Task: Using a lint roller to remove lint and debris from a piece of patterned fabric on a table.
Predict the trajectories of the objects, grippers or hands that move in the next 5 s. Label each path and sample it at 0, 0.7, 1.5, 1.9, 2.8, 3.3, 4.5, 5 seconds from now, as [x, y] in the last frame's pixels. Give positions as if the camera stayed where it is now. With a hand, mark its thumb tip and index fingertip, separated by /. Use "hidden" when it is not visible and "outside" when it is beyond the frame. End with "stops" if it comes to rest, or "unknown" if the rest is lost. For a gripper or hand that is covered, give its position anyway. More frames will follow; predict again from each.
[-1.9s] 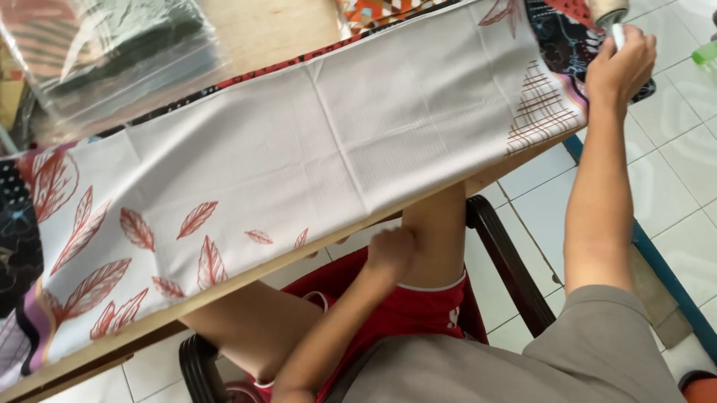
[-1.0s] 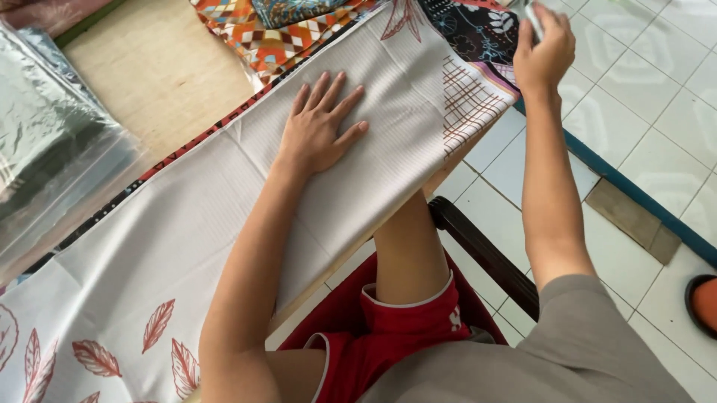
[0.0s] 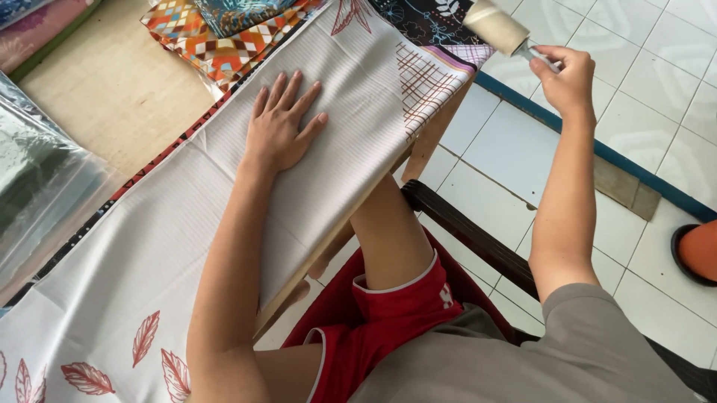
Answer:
lint roller with white and grey handle: [506, 35] [450, 64] [419, 87] [382, 114] [418, 52] [370, 64] [335, 98] [423, 65]
left hand: [325, 116]/[319, 84] [322, 116]/[315, 83] [315, 118]/[299, 81] [283, 194]/[265, 155] [279, 197]/[261, 158] [279, 198]/[262, 158] [278, 197]/[251, 160] [208, 293]/[153, 269]
right hand: [533, 60]/[534, 49] [486, 88]/[482, 72] [459, 110]/[456, 95] [429, 134]/[418, 113] [452, 78]/[448, 60] [407, 81]/[401, 58] [376, 119]/[385, 108] [447, 92]/[463, 115]

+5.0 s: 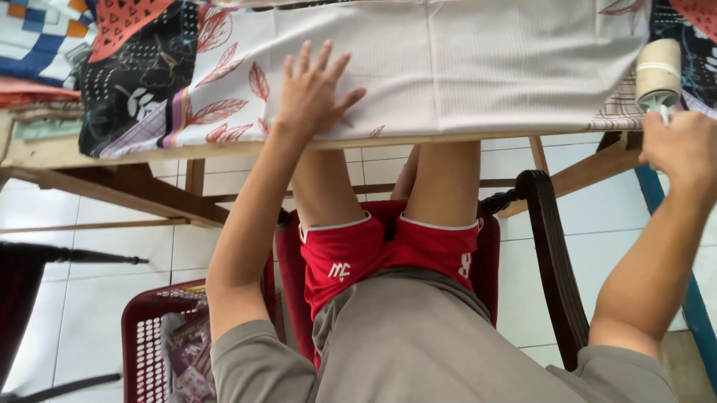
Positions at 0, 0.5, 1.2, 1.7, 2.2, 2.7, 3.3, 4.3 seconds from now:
lint roller with white and grey handle: [658, 82] [430, 126] [464, 88] [316, 129] [122, 124] [140, 93] [139, 43] outside
left hand: [366, 91]/[348, 51] [326, 102]/[308, 70] [379, 133]/[364, 144] [306, 163]/[302, 156] [127, 160]/[132, 178] [139, 129]/[128, 135] [138, 77]/[126, 79] [194, 21]/[217, 30]
right hand: [655, 119]/[645, 154] [458, 162]/[446, 183] [456, 137]/[435, 145] [307, 198]/[308, 189] [409, 87]/[437, 56] [409, 93]/[425, 63] [408, 94]/[424, 66] [347, 72]/[343, 60]

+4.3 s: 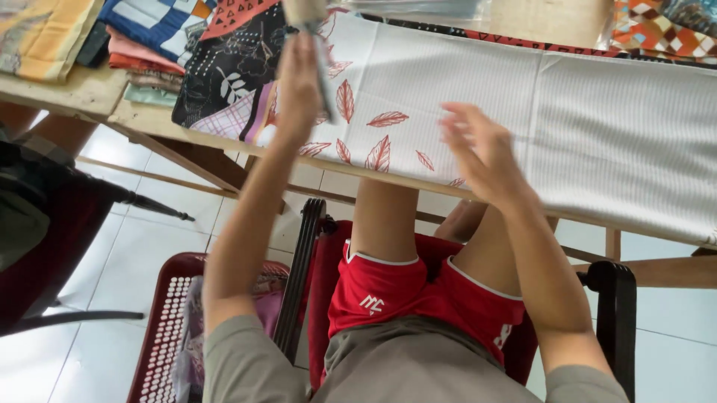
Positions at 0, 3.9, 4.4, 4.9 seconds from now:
lint roller with white and grey handle: [306, 17] [352, 19] [381, 37] [408, 37]
left hand: [307, 40]/[324, 48] [283, 148]/[278, 121] stops
right hand: [446, 128]/[442, 109] [394, 28]/[389, 11] [424, 37]/[444, 11] [452, 40]/[451, 23]

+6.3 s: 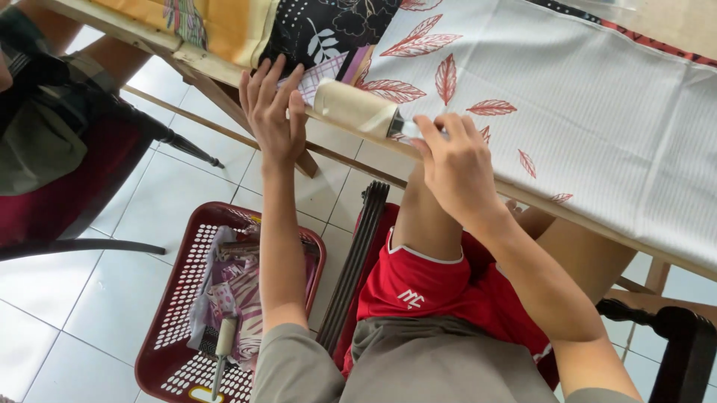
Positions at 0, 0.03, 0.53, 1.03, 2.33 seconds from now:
lint roller with white and grey handle: [370, 114] [365, 117] [414, 115] [467, 136] [519, 2]
left hand: [293, 91]/[300, 65] [292, 91]/[301, 65] [291, 95]/[302, 67] [292, 94]/[303, 65] [395, 124]/[408, 105]
right hand: [419, 138]/[418, 119] [418, 142]/[415, 124] [460, 142]/[462, 120] [510, 165]/[519, 146] [537, 5]/[553, 14]

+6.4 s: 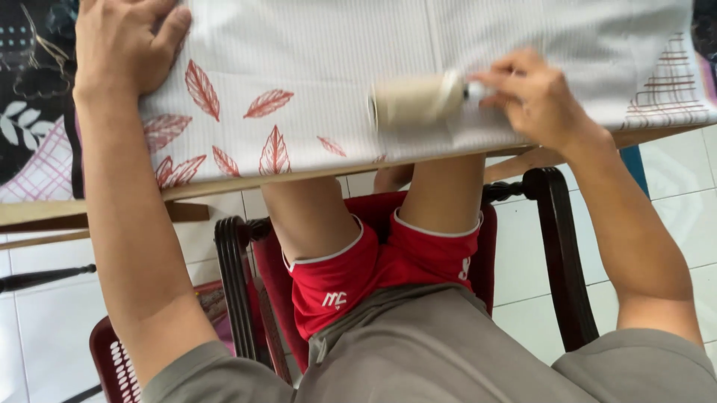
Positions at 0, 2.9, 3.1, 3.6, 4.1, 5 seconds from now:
lint roller with white and grey handle: [432, 96] hidden hidden [535, 86] [490, 131] [537, 100]
left hand: [188, 10]/outside [480, 88]/[507, 46] [480, 88]/[507, 45] [439, 7]/outside [402, 47]/[407, 1] [392, 46]/outside
right hand: [486, 98]/[473, 80] outside outside [593, 98]/[600, 71] [551, 122]/[539, 106] [593, 106]/[589, 81]

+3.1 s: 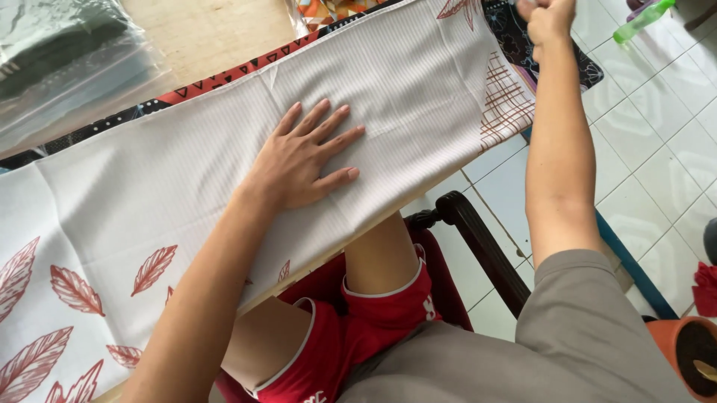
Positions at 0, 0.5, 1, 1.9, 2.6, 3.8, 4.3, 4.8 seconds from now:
lint roller with white and grey handle: hidden [403, 149] [386, 197] [411, 156] [507, 141] [550, 138] [635, 123] [640, 82]
left hand: [357, 173]/[365, 127] [291, 124]/[298, 93] [275, 163]/[264, 120] [268, 162]/[254, 120] [273, 162]/[262, 119] [293, 157]/[271, 115] [290, 154]/[265, 111] [289, 150]/[266, 108]
right hand: [521, 4]/outside [452, 142]/[445, 124] [431, 170]/[413, 166] [456, 146]/[443, 130] [539, 124]/[525, 107] [552, 190]/[532, 194] [611, 134]/[598, 134] [613, 94]/[604, 98]

